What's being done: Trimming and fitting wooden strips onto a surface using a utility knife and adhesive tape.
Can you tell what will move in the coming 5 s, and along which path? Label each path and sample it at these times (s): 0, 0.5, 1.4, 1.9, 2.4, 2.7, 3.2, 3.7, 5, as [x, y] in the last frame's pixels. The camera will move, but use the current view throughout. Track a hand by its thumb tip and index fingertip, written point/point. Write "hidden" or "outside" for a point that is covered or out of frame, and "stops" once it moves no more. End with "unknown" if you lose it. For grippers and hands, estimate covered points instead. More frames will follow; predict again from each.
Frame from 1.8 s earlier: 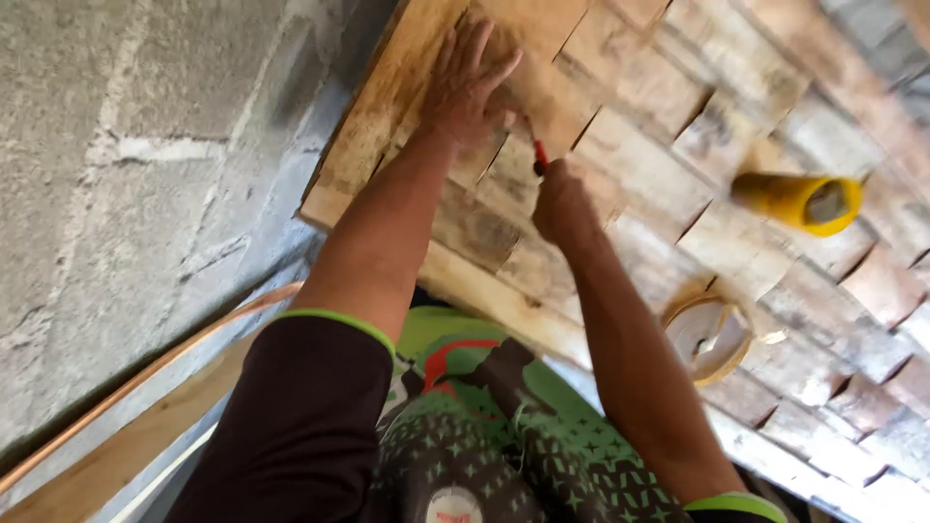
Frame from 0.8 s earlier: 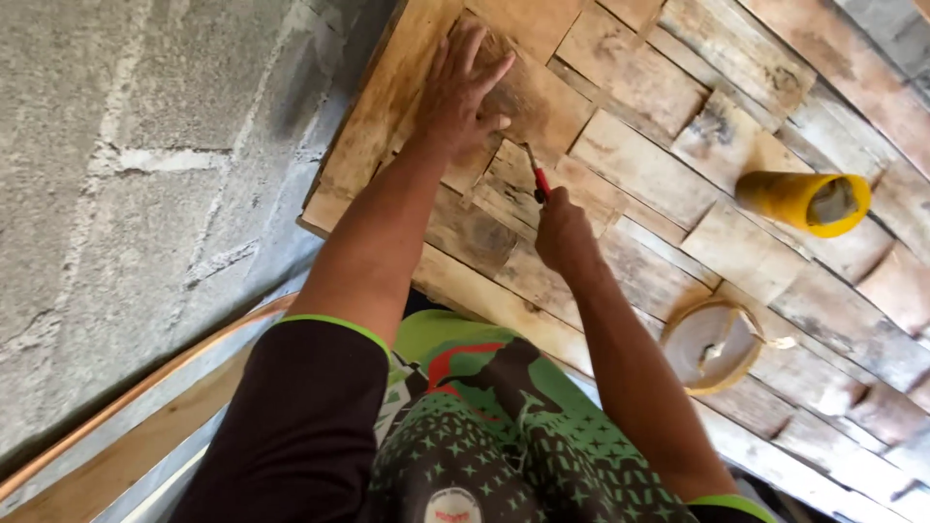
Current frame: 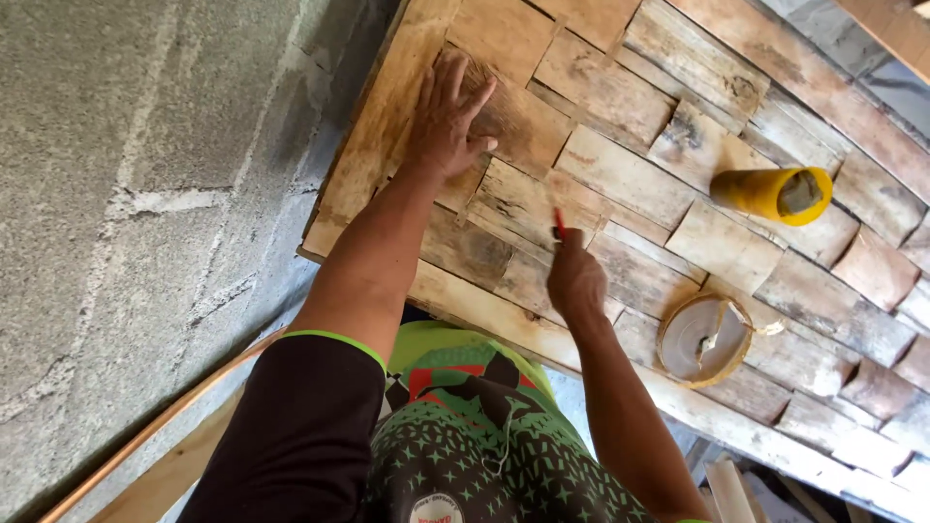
red utility knife: [558, 222] [599, 266] [623, 285] [623, 285] [623, 285] [623, 263] [632, 278] [529, 156] [512, 161]
left hand: [494, 140]/[493, 73] [490, 147]/[483, 79] [494, 151]/[487, 86] [496, 153]/[485, 88] [491, 155]/[481, 85] [490, 149]/[478, 78] [484, 148]/[472, 77] [485, 152]/[465, 75] [483, 156]/[465, 75]
right hand: [557, 248]/[563, 246] [592, 282]/[609, 268] [564, 209]/[567, 207] [537, 180]/[546, 178] [551, 177]/[551, 175] [592, 274]/[634, 266] [616, 284]/[627, 276] [539, 172]/[542, 154] [521, 183]/[537, 164]

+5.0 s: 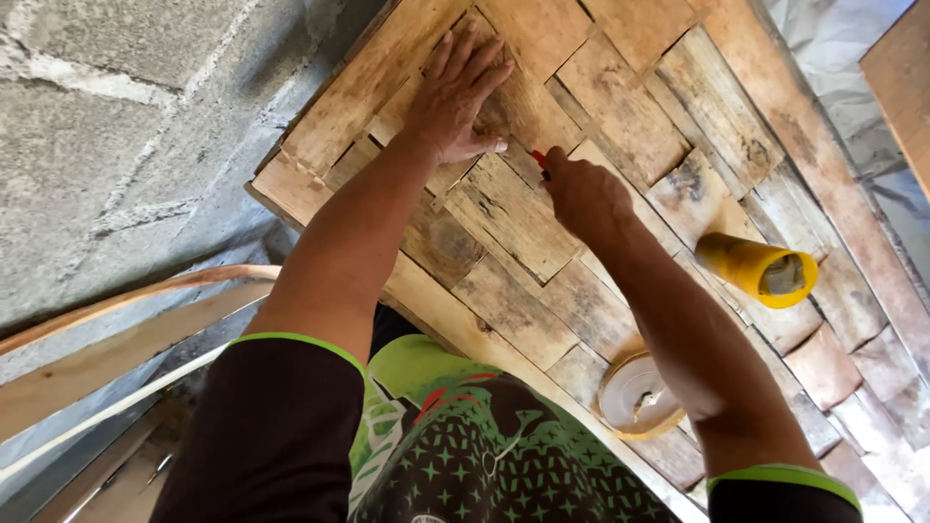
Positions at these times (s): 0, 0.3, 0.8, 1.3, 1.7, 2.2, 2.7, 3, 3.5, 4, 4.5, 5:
red utility knife: [539, 160] [560, 182] [567, 196] [572, 195] [573, 177] [542, 159] [541, 159] [540, 159] [540, 159] [536, 158] [537, 159] [537, 151]
right hand: [539, 185]/[558, 170] [561, 204]/[579, 190] [568, 215]/[585, 202] [570, 217]/[586, 204] [571, 202]/[585, 184] [541, 183]/[557, 166] [539, 184]/[559, 171] [535, 184]/[558, 177] [538, 181]/[554, 172] [531, 181]/[553, 173] [531, 184]/[554, 175] [537, 179]/[554, 171]

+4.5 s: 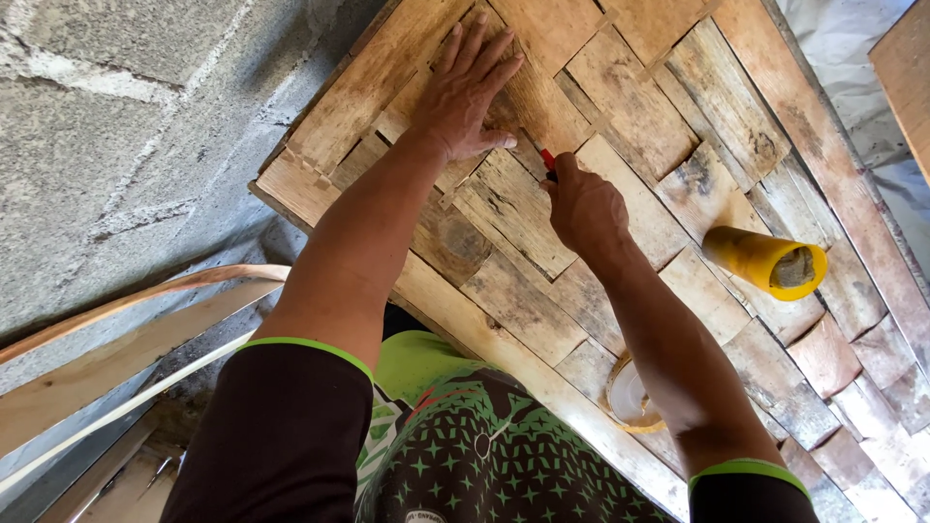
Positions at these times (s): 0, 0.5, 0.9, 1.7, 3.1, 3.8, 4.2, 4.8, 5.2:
red utility knife: [548, 160] [547, 152] [555, 169] [574, 193] [581, 321] [570, 172] [553, 167] [564, 160] [526, 127]
left hand: [514, 140]/[520, 47] [514, 135]/[522, 46] [508, 137]/[519, 50] [509, 141]/[518, 49] [515, 155]/[524, 66] [522, 162]/[522, 74] [516, 159]/[526, 72] [486, 112]/[505, 76] [473, 108]/[502, 83]
right hand: [541, 184]/[564, 176] [547, 179]/[563, 171] [551, 192]/[566, 180] [569, 215]/[587, 203] [565, 321]/[586, 325] [548, 171]/[569, 175] [533, 172]/[556, 174] [545, 172]/[569, 168] [514, 148]/[537, 127]

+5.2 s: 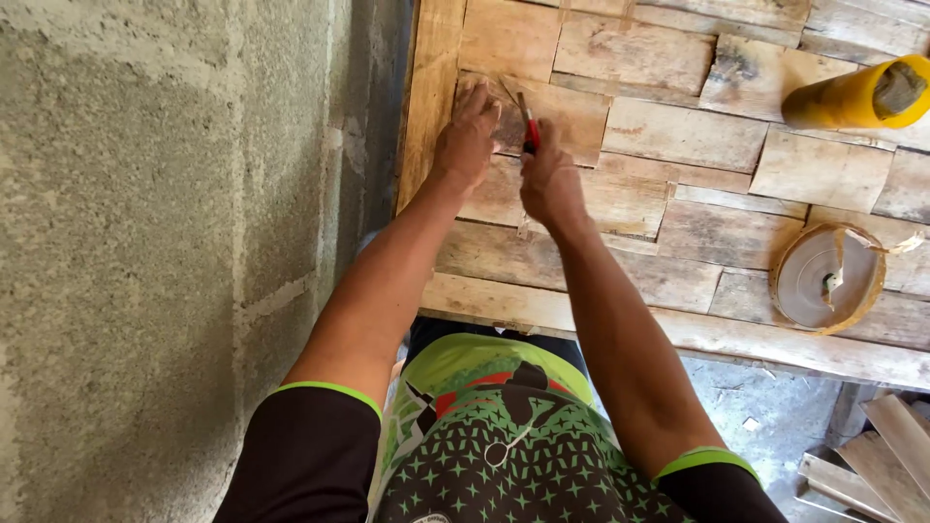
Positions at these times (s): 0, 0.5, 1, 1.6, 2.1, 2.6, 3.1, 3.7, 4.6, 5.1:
red utility knife: [530, 131] [520, 123] [515, 110] [520, 138] [521, 167] [511, 122] [510, 118] [510, 117] [503, 110] [509, 150]
left hand: [488, 141]/[499, 104] [480, 139]/[499, 100] [481, 120]/[497, 93] [471, 121]/[491, 86] [482, 120]/[491, 98] [476, 121]/[490, 95] [485, 114]/[492, 96] [467, 124]/[490, 94] [473, 122]/[491, 90] [481, 111]/[491, 84]
right hand: [529, 156]/[542, 123] [516, 145]/[531, 140] [515, 159]/[532, 131] [526, 187]/[538, 155] [518, 194]/[532, 182] [510, 146]/[512, 111] [511, 141]/[511, 109] [510, 139]/[519, 121] [513, 137]/[510, 124] [521, 170]/[514, 155]

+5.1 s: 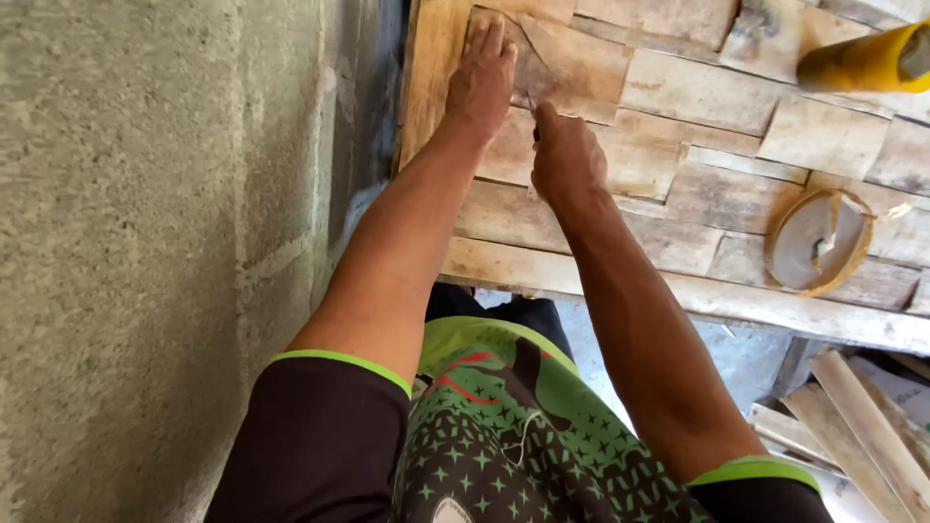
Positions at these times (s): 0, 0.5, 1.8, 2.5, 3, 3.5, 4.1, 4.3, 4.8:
red utility knife: [535, 118] [543, 140] [533, 84] [539, 120] [532, 65] [528, 58] [520, 69] [522, 96] [521, 112]
left hand: [494, 71]/[506, 41] [497, 71]/[508, 48] [482, 78]/[509, 47] [490, 60]/[495, 43] [498, 45]/[496, 36] [496, 47]/[500, 32] [478, 56]/[493, 36] stops
right hand: [546, 140]/[540, 123] [544, 169]/[543, 139] [538, 112]/[536, 89] [539, 137]/[540, 113] [529, 88]/[536, 58] [527, 82]/[530, 54] [524, 96]/[524, 69] [524, 124]/[527, 102] [527, 136]/[528, 120]

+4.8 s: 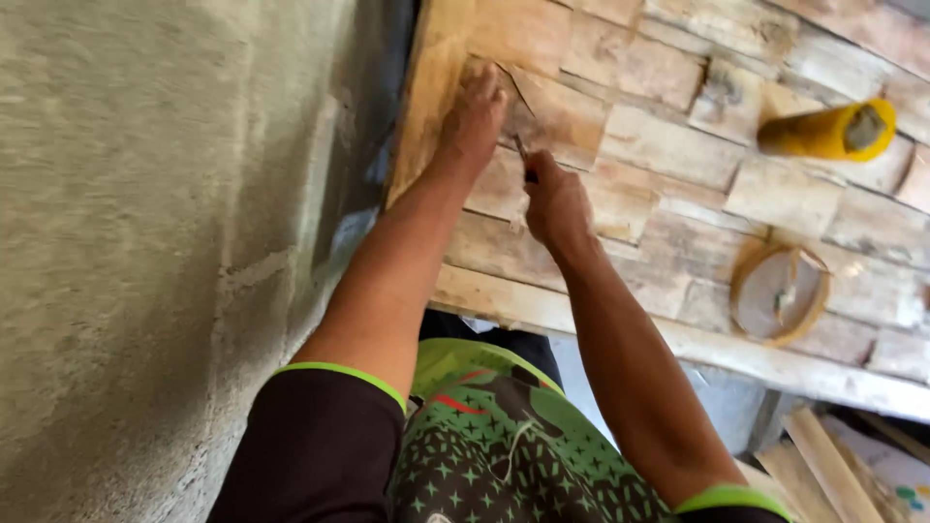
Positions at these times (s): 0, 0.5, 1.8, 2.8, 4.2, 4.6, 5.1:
red utility knife: [526, 161] [543, 132] [528, 125] [534, 158] [529, 116] [523, 120] [525, 149]
right hand: [530, 182]/[532, 168] [545, 155]/[546, 128] [529, 146]/[528, 128] [537, 176]/[538, 160] [529, 138]/[533, 113] [523, 139]/[522, 120] [526, 172]/[526, 146]

